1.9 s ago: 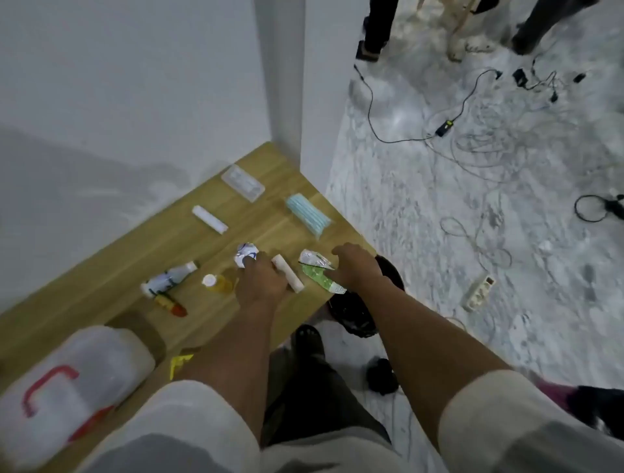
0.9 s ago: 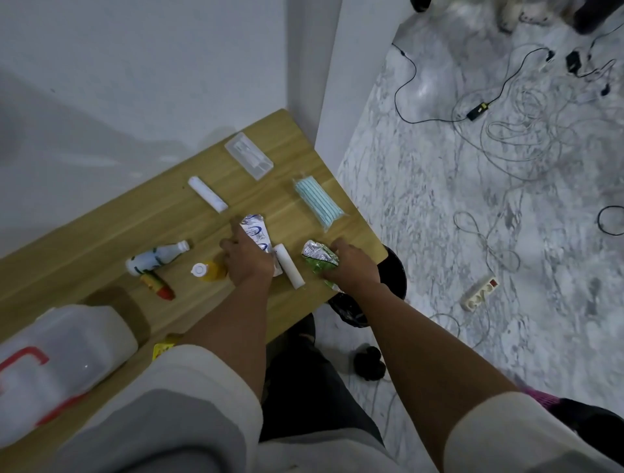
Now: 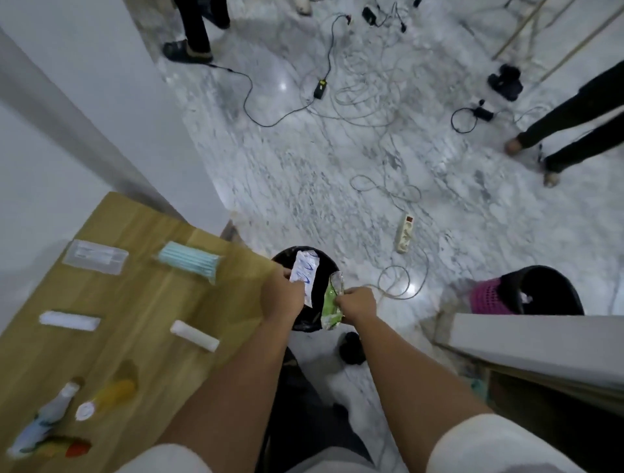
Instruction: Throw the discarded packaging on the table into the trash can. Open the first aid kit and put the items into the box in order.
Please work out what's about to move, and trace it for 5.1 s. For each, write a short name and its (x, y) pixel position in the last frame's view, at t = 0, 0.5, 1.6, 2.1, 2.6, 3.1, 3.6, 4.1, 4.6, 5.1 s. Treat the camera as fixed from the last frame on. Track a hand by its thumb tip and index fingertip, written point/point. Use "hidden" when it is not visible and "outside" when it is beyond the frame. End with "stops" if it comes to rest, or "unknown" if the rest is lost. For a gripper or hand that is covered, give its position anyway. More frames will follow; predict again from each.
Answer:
white and blue foil wrapper: (305, 273) (314, 293) hidden hidden hidden hidden hidden hidden hidden hidden
left hand: (296, 283)/(295, 282) (306, 274)/(298, 270) outside outside outside outside outside outside outside outside
right hand: (340, 311)/(347, 306) (330, 286)/(342, 292) outside outside outside outside outside outside outside outside

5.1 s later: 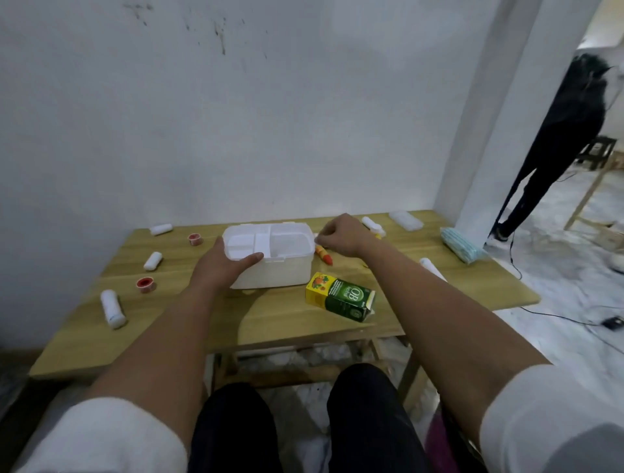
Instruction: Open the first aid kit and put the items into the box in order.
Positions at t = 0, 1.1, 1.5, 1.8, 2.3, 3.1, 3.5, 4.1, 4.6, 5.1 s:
green and yellow medicine carton: (340, 296) (307, 223) (289, 237) (284, 245) (277, 249) (283, 248) stops
clear flat plastic case: (406, 220) (406, 220) (406, 220) (406, 220) (406, 220) (406, 220) (400, 216) (401, 214) (346, 176) (298, 236)
left hand: (262, 252)/(230, 237) (260, 255)/(228, 232) (261, 254)/(226, 230) (260, 255)/(227, 227) (261, 254)/(228, 227) (263, 252)/(235, 224) (265, 252)/(245, 224) (265, 250)/(236, 224) (266, 248)/(245, 222) (266, 249)/(238, 222)
right hand: (318, 240)/(322, 245) (324, 216)/(317, 207) (298, 242)/(296, 220) (287, 251)/(283, 233) (277, 256)/(270, 248) (399, 203)/(409, 197) (400, 225)/(406, 219) (404, 224)/(415, 222) (360, 191)/(362, 171) (319, 239)/(310, 220)

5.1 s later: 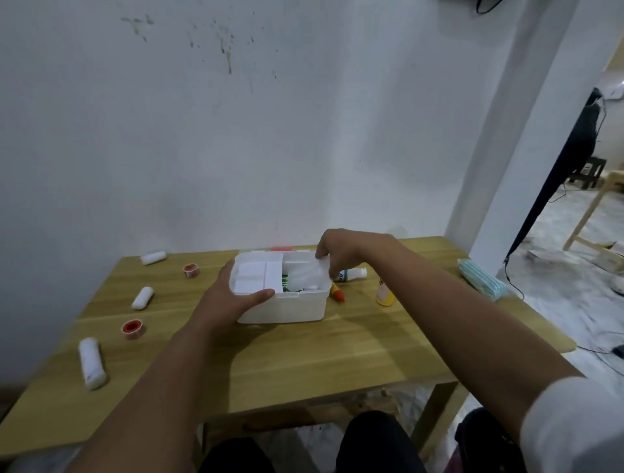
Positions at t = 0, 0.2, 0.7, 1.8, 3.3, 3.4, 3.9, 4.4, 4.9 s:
clear flat plastic case: (307, 272) (297, 273) (292, 275) stops
pack of blue face masks: (482, 278) (482, 278) (482, 278) hidden (308, 279) (305, 281) hidden hidden hidden
yellow bottle with white cap: (385, 295) (385, 295) (385, 295) (385, 295) (385, 295) (385, 295) (385, 295) (389, 289) (394, 284)
right hand: (332, 276)/(320, 253) (317, 281)/(307, 257) (294, 287)/(290, 264) (447, 240)/(446, 236) (323, 275)/(310, 265) (316, 281)/(304, 270) (291, 291)/(284, 289) (310, 250)/(309, 248) (391, 276)/(393, 269)

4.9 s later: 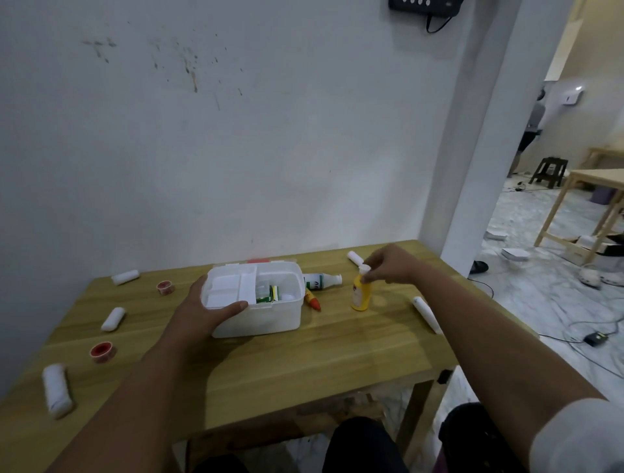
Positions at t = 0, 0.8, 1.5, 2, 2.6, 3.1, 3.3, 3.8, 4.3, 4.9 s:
yellow bottle with white cap: (362, 289) (332, 260) (284, 282) (283, 275) stops
white bottle with green label: (322, 281) (322, 281) (322, 281) (322, 281) (320, 267) (297, 250) (289, 273) (289, 285) stops
small orange tube with red cap: (312, 299) (312, 299) (312, 299) (312, 299) (312, 299) (312, 299) (312, 299) (312, 299) (312, 300) (315, 255)
right hand: (363, 281)/(365, 274) (335, 245)/(337, 240) (280, 270)/(281, 259) (323, 259)/(318, 252) (334, 271)/(337, 263) (304, 231)/(305, 222) (291, 257)/(290, 244) (286, 281)/(283, 266) (312, 289)/(314, 288) (311, 258)/(321, 251)

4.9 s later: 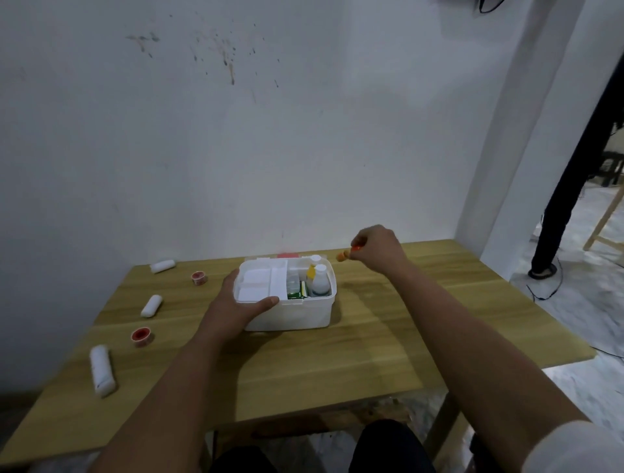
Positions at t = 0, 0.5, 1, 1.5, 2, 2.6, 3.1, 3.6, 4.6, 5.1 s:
small orange tube with red cap: (348, 254) (307, 286) (310, 292) hidden hidden hidden hidden hidden hidden hidden
long white bandage roll: (466, 315) (466, 315) (466, 315) (466, 315) (471, 323) (476, 331) (432, 273) (389, 252) (337, 251) (331, 270)
long white bandage roll: (394, 261) (394, 261) (394, 261) (394, 261) (394, 261) (394, 261) (394, 261) (382, 252) (342, 249) (341, 262)
left hand: (278, 300)/(240, 268) (277, 300)/(242, 268) (277, 300)/(241, 268) (276, 300)/(240, 268) (275, 299)/(242, 268) (275, 302)/(241, 270) (278, 300)/(252, 265) (278, 299)/(255, 261) (294, 298)/(256, 270) (291, 297)/(256, 270)
right hand: (344, 256)/(354, 249) (311, 275)/(307, 271) (309, 270)/(302, 272) (308, 291)/(299, 287) (357, 243)/(356, 240) (451, 322)/(466, 309) (425, 260)/(436, 273) (377, 251)/(391, 262) (329, 257)/(337, 248) (324, 282)/(328, 252)

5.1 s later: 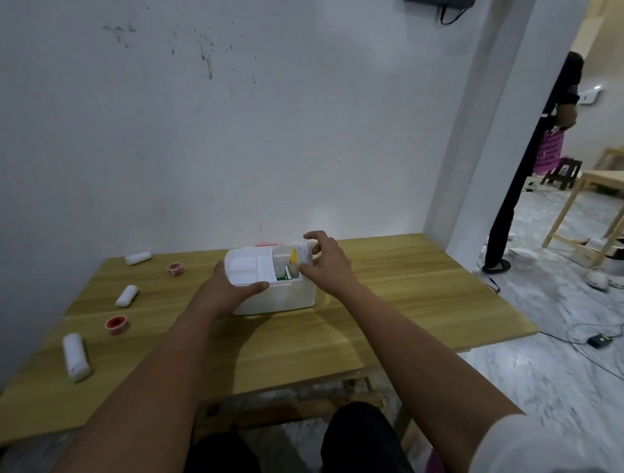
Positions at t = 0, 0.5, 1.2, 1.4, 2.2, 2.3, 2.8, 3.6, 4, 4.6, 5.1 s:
long white bandage roll: (304, 256) (307, 258) (305, 264) (305, 263) (297, 270) stops
long white bandage roll: (313, 248) (312, 249) (314, 261) stops
short white gauze roll: (127, 295) (127, 295) (127, 295) (127, 295) (127, 295) (127, 295) (132, 286) (140, 271) (150, 263) (174, 254) (242, 246)
short white gauze roll: (138, 257) (138, 257) (138, 257) (138, 257) (138, 257) (138, 257) (138, 257) (138, 257) (147, 255) (172, 250) (243, 240)
left hand: (267, 283)/(233, 259) (266, 284)/(233, 260) (267, 284)/(234, 260) (267, 283)/(234, 260) (265, 282)/(238, 255) (264, 283)/(238, 256) (174, 268)/(159, 270) (147, 269)/(145, 267) (154, 263)/(146, 261) (181, 261)/(170, 256) (243, 253)/(233, 245)
right hand: (299, 268)/(303, 240) (298, 265)/(297, 251) (298, 268)/(307, 256) (294, 268)/(307, 257) (290, 282)/(301, 245) (288, 284)/(301, 245) (290, 283)/(302, 244) (293, 281)/(297, 242) (297, 282)/(298, 243) (293, 282)/(301, 246) (290, 282)/(303, 245)

